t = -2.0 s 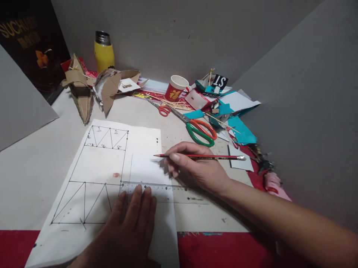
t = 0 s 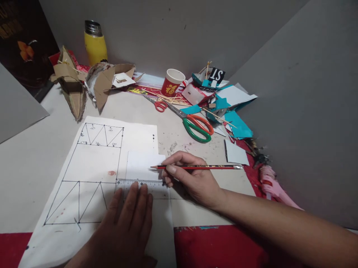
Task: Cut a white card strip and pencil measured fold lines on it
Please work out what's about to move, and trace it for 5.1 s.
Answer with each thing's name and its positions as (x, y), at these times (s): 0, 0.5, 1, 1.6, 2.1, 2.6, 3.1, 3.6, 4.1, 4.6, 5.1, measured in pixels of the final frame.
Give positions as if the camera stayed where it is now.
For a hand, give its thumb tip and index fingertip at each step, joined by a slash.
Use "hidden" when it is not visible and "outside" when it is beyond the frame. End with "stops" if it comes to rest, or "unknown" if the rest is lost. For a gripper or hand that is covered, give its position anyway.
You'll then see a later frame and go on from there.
red pencil: (196, 167) (195, 169) (213, 197) (212, 211) (210, 210) (211, 209) (210, 211) stops
right hand: (166, 166)/(164, 167) (164, 170)/(162, 169) (184, 196)/(176, 176) (188, 201)/(180, 190) (187, 199)/(179, 188) (187, 199)/(180, 189) (186, 198)/(179, 190) (186, 198)/(179, 190) (187, 199)/(180, 192) (188, 199)/(180, 192) (188, 200)/(179, 188)

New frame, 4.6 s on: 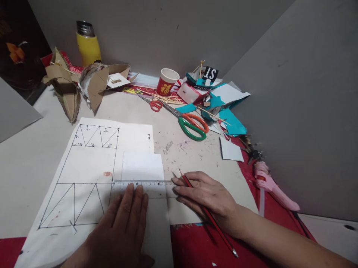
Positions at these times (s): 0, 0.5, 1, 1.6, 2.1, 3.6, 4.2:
red pencil: (205, 209) (206, 209) (228, 194) (185, 154) (192, 153) (161, 164) (156, 159)
right hand: (183, 197)/(175, 191) (184, 198)/(174, 186) (177, 185)/(154, 184) (160, 153)/(157, 158) (172, 149)/(168, 153) (134, 176)/(135, 179) (136, 175)/(138, 180)

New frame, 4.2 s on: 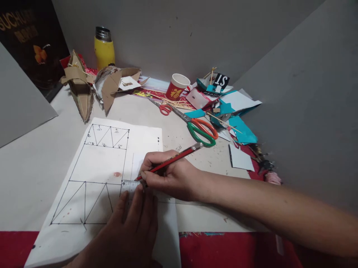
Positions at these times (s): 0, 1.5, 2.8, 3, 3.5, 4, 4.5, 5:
red pencil: (169, 162) (193, 170) (267, 211) (205, 212) (222, 226) (222, 206) (228, 203) (218, 180)
clear plastic ruler: (163, 197) (163, 193) (166, 193) (167, 202) (178, 207) (202, 171) (212, 164) (206, 153)
white card strip: (161, 213) (161, 213) (161, 213) (161, 213) (161, 213) (161, 213) (165, 223) (167, 223)
left hand: (163, 252)/(156, 206) (163, 253)/(156, 204) (163, 253)/(156, 206) (167, 262)/(158, 212) (133, 168)/(134, 170) (138, 173)/(135, 170) (158, 203)/(148, 192) (156, 206)/(146, 185)
right hand: (148, 177)/(150, 182) (169, 182)/(178, 190) (207, 180)/(190, 176) (183, 213)/(174, 189) (203, 219)/(189, 203) (192, 200)/(182, 180) (197, 184)/(190, 170) (194, 174)/(193, 173)

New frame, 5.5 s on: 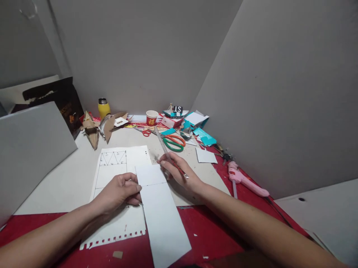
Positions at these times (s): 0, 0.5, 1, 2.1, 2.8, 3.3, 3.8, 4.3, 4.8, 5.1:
red pencil: (179, 168) (176, 147) (175, 140) (192, 144) (182, 163) (193, 170) (177, 172) (171, 176) (175, 173) (176, 172)
clear plastic ruler: (166, 150) (157, 126) (155, 124) (176, 125) (168, 137) (176, 145) (161, 145) (153, 152) (159, 149) (160, 149)
white card strip: (161, 208) (133, 189) (126, 178) (130, 139) (122, 150) (126, 164) (129, 170) stops
left hand: (145, 186)/(140, 186) (123, 164)/(128, 159) (118, 160)/(123, 164) (107, 150)/(110, 147) (115, 154)/(121, 157) (114, 163)/(111, 170) (118, 169)/(116, 177) (119, 166)/(125, 173) (118, 165)/(128, 168) (119, 166)/(127, 169)
right hand: (160, 162)/(162, 163) (151, 147)/(152, 148) (150, 143)/(150, 141) (164, 138)/(166, 138) (152, 157)/(156, 155) (165, 160)/(166, 165) (150, 166)/(154, 168) (141, 177)/(150, 177) (144, 174)/(151, 174) (146, 173)/(152, 173)

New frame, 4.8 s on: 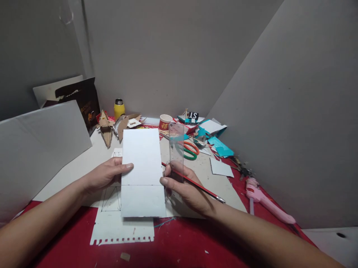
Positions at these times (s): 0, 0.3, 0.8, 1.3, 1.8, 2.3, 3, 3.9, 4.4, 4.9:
red pencil: (193, 182) (194, 182) (193, 180) (209, 198) (203, 197) (206, 200) (204, 196) (209, 199) (206, 196) (205, 194)
clear plastic ruler: (177, 155) (179, 155) (178, 155) (182, 177) (175, 182) (174, 183) (174, 182) (175, 180) (176, 185) (176, 186)
white card strip: (143, 172) (143, 172) (144, 173) (128, 151) stops
left hand: (135, 166)/(143, 170) (136, 167)/(143, 171) (137, 174)/(137, 178) (125, 151)/(127, 151) (124, 149)/(126, 148) (124, 151)/(126, 150) (124, 149)/(126, 146) stops
right hand: (160, 178)/(166, 180) (162, 178)/(167, 179) (161, 177)/(167, 177) (177, 180)/(169, 195) (174, 184)/(167, 198) (175, 185)/(167, 198) (172, 182)/(167, 198) (178, 185)/(169, 195) (183, 192)/(179, 179) (186, 187)/(182, 175)

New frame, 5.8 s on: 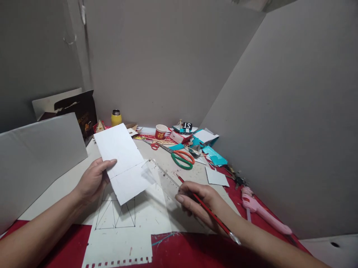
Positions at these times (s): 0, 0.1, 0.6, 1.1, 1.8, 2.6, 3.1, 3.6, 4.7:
red pencil: (207, 209) (207, 208) (203, 206) (200, 203) (203, 203) (209, 191) (203, 198) (203, 201) (204, 202)
clear plastic ruler: (173, 193) (173, 192) (172, 193) (171, 192) (172, 192) (178, 177) (172, 191) (173, 193) (173, 194)
right hand: (176, 195)/(182, 204) (174, 196)/(182, 206) (171, 193)/(179, 203) (170, 193)/(179, 203) (172, 194)/(178, 202) (180, 184)/(178, 188) (171, 190)/(178, 197) (171, 191)/(178, 198) (170, 195)/(180, 201)

